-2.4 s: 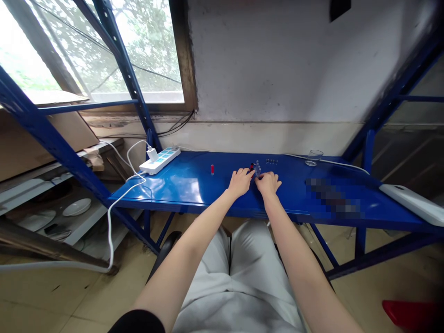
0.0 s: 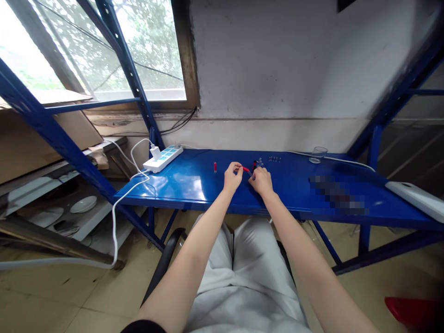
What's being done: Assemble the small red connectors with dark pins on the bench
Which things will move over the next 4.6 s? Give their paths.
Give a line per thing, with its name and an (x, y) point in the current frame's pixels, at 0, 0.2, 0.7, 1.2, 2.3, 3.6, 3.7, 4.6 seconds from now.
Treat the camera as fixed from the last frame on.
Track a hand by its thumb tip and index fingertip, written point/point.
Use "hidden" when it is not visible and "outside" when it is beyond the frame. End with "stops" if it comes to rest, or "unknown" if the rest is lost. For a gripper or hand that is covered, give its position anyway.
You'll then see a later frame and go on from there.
red connector sleeve: (246, 169) (246, 171) (246, 172) (248, 173) (221, 168) stops
left hand: (242, 168)/(242, 167) (242, 167)/(242, 167) (242, 168)/(243, 167) (246, 172)/(246, 170) (221, 164)/(222, 163) stops
right hand: (253, 178)/(253, 178) (253, 178)/(252, 179) (253, 178)/(252, 179) (250, 175)/(251, 177) (245, 174)/(246, 177) stops

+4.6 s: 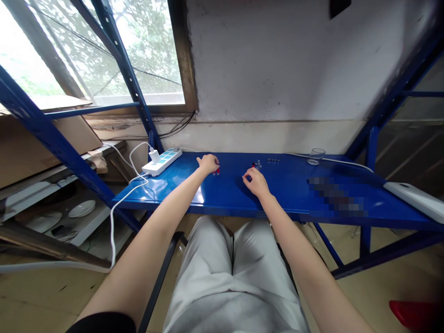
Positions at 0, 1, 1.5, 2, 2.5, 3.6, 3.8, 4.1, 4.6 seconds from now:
black connector sleeve: hidden (253, 167) (248, 172) (235, 172) (238, 173) (238, 173) (238, 173) (242, 173) (244, 175)
translucent dark pin: hidden hidden hidden hidden (257, 168) (247, 171) stops
left hand: (219, 166)/(218, 165) (251, 177)/(256, 168) (248, 174)/(248, 172) (237, 173)/(235, 173) (237, 173)/(235, 173) (234, 172)/(233, 172) (235, 173)/(233, 172) (237, 173)/(237, 172) (242, 174)/(240, 173)
right hand: (244, 176)/(245, 179) (261, 177)/(256, 178) (259, 179)/(254, 176) (259, 179)/(254, 176) (255, 178)/(251, 176) (253, 169)/(252, 170) stops

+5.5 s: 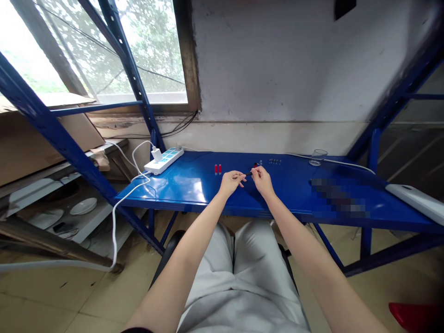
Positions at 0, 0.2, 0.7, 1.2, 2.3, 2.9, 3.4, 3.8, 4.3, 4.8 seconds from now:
black connector sleeve: (247, 175) (248, 173) (248, 175) (248, 169) (226, 169) stops
left hand: (246, 175)/(245, 177) (246, 174)/(245, 175) (248, 177)/(246, 175) (248, 168)/(246, 168) (226, 165)/(226, 166) (225, 165)/(226, 166) (225, 166)/(226, 165) (233, 156)/(235, 152) (254, 175)/(257, 162) (251, 170)/(251, 170)
right hand: (253, 169)/(252, 174) (255, 167)/(252, 172) (257, 168)/(254, 169) (256, 169)/(253, 169) (252, 171)/(251, 172) (253, 171)/(251, 172) (259, 171)/(257, 174) (265, 173)/(264, 171) (261, 177)/(260, 176) (259, 178)/(258, 176)

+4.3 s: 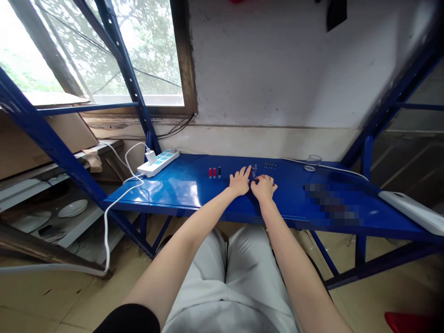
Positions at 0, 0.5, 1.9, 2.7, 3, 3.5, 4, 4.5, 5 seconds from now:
red connector sleeve: (248, 173) (247, 173) (234, 174) (235, 176) (236, 176) (237, 175) (243, 177) (246, 176) (230, 173)
left hand: (248, 180)/(251, 166) (245, 175)/(245, 175) (232, 177)/(232, 176) (232, 178)/(232, 177) (232, 178)/(233, 177) (231, 178)/(233, 174) (240, 179)/(239, 177) (243, 177)/(244, 176) (229, 167)/(230, 168)
right hand: (255, 182)/(254, 181) (253, 183)/(252, 181) (247, 180)/(251, 175) (254, 174)/(253, 173) (252, 174)/(251, 174) (249, 174)/(249, 176) (249, 175)/(247, 176) (253, 179)/(249, 173) (252, 179)/(248, 173)

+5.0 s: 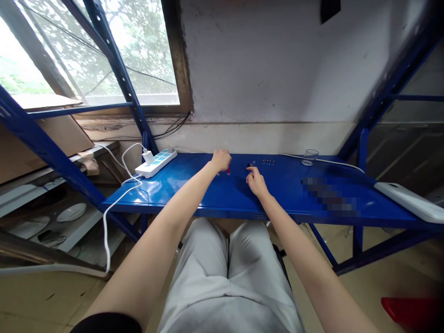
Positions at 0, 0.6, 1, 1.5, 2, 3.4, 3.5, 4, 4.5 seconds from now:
black connector sleeve: (248, 166) (248, 166) (248, 166) (248, 166) (248, 166) (242, 173) (239, 174) stops
left hand: (228, 165)/(228, 165) (221, 165)/(224, 166) (222, 165)/(223, 166) (223, 165)/(224, 163) (239, 170)/(247, 156) (242, 173)/(243, 173) (240, 175)/(241, 175) (236, 175)/(236, 176) (237, 175)/(237, 176)
right hand: (251, 176)/(246, 170) (250, 177)/(246, 170) (250, 177)/(246, 170) (251, 176)/(247, 171) (259, 175)/(258, 170) (253, 178)/(252, 172) (251, 177)/(251, 172) (247, 173)/(250, 168) (246, 172)/(246, 168)

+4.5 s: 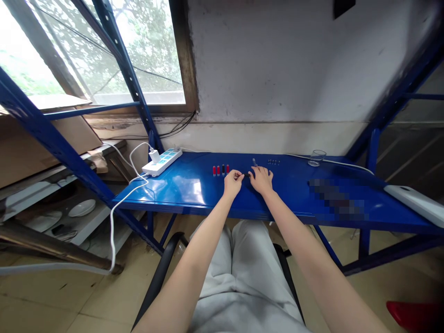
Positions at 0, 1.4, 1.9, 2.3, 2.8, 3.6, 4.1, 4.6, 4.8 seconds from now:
black connector sleeve: (243, 175) (245, 173) (248, 174) (245, 173) (244, 173) (233, 168) stops
translucent dark pin: (254, 163) (252, 171) (251, 172) hidden hidden hidden hidden hidden hidden
left hand: (243, 176)/(242, 176) (241, 173)/(241, 174) (245, 173)/(243, 173) (245, 172)/(242, 172) (244, 172)/(242, 172) (222, 168)/(227, 173) (231, 169)/(234, 177) stops
right hand: (251, 172)/(252, 168) (256, 165)/(256, 169) (253, 169)/(249, 169) (248, 173)/(246, 169) (245, 176)/(244, 174) (232, 174)/(234, 172) (249, 172)/(247, 175) stops

